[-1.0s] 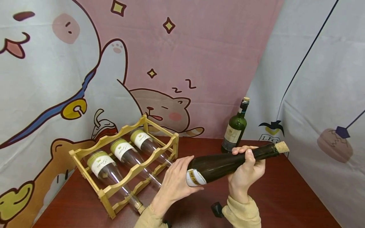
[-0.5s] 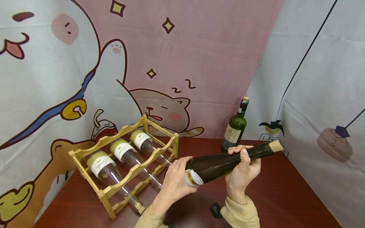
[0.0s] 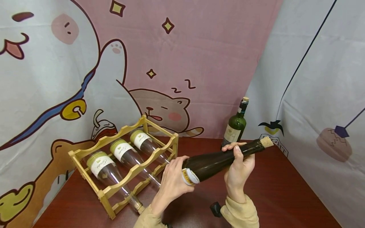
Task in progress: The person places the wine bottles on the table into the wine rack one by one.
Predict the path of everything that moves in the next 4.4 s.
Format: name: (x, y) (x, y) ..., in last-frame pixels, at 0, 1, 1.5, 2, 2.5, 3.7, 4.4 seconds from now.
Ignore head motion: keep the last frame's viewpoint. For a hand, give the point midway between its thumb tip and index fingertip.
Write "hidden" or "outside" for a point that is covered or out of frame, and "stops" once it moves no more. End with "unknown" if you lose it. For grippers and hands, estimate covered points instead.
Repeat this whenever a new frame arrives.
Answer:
slender dark wine bottle with white and gold label: (212, 164) (198, 158) (198, 161) (198, 164) (197, 165) (196, 163) (198, 159)
left hand: (193, 173) (183, 166) (182, 166) (182, 165) (182, 166) (181, 164) (179, 160)
right hand: (238, 146) (229, 156) (226, 153) (229, 156) (228, 168) (228, 166) (228, 164)

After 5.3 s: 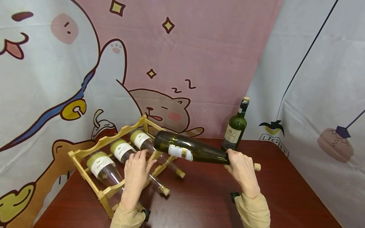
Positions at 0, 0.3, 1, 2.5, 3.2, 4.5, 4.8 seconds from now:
slender dark wine bottle with white and gold label: (198, 152) (196, 149) (182, 147) (156, 136) (152, 132) stops
left hand: (153, 157) (152, 161) (150, 163) stops
right hand: (230, 161) (227, 160) (212, 162) (181, 154) (175, 150) (172, 147) (175, 151)

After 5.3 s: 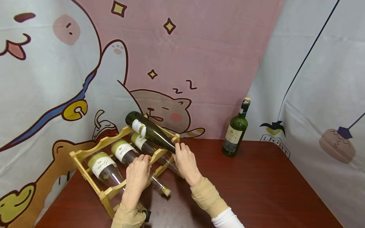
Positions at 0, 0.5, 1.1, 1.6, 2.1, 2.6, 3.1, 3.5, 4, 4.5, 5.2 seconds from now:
right hand: (177, 151) (176, 151) (176, 152) (177, 152) (176, 152) (176, 152) (176, 153) (178, 148) (196, 143) (224, 132) (247, 117)

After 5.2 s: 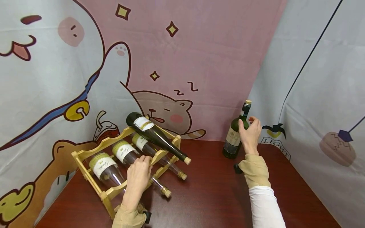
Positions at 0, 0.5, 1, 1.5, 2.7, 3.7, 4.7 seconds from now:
green wine bottle with large cream label: (237, 131) (237, 131) (237, 131) (237, 131) (236, 138) (238, 140) (239, 146)
right hand: (248, 119) (247, 113) (246, 112) (243, 115) (243, 120) (247, 124) (250, 132)

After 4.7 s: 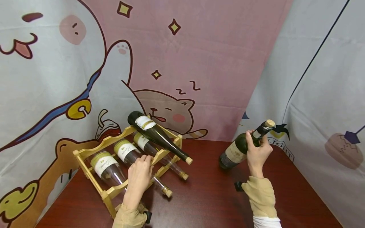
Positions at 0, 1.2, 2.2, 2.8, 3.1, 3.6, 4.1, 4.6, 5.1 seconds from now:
green wine bottle with large cream label: (242, 146) (241, 157) (238, 161) (228, 163) (225, 164) (217, 166) (213, 167) (210, 166) (206, 164)
left hand: (153, 164) (154, 163) (191, 167) (205, 175) (205, 174) (204, 174) (200, 172) (197, 173) (194, 171)
right hand: (253, 132) (261, 141) (261, 145) (251, 146) (248, 148) (241, 150) (235, 150) (231, 149) (226, 146)

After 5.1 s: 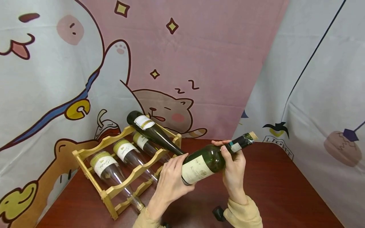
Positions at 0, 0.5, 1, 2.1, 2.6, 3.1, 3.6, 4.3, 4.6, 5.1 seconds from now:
green wine bottle with large cream label: (205, 163) (201, 162) (198, 162) (198, 168) (198, 170) (198, 172) (193, 168) (183, 165) (179, 161) (173, 151)
left hand: (193, 170) (189, 170) (185, 170) (183, 169) (185, 170) (184, 170) (179, 166) (162, 159) (144, 153) (139, 171)
right hand: (225, 145) (232, 145) (239, 148) (225, 160) (230, 168) (226, 175) (222, 175) (212, 176) (209, 176) (197, 172)

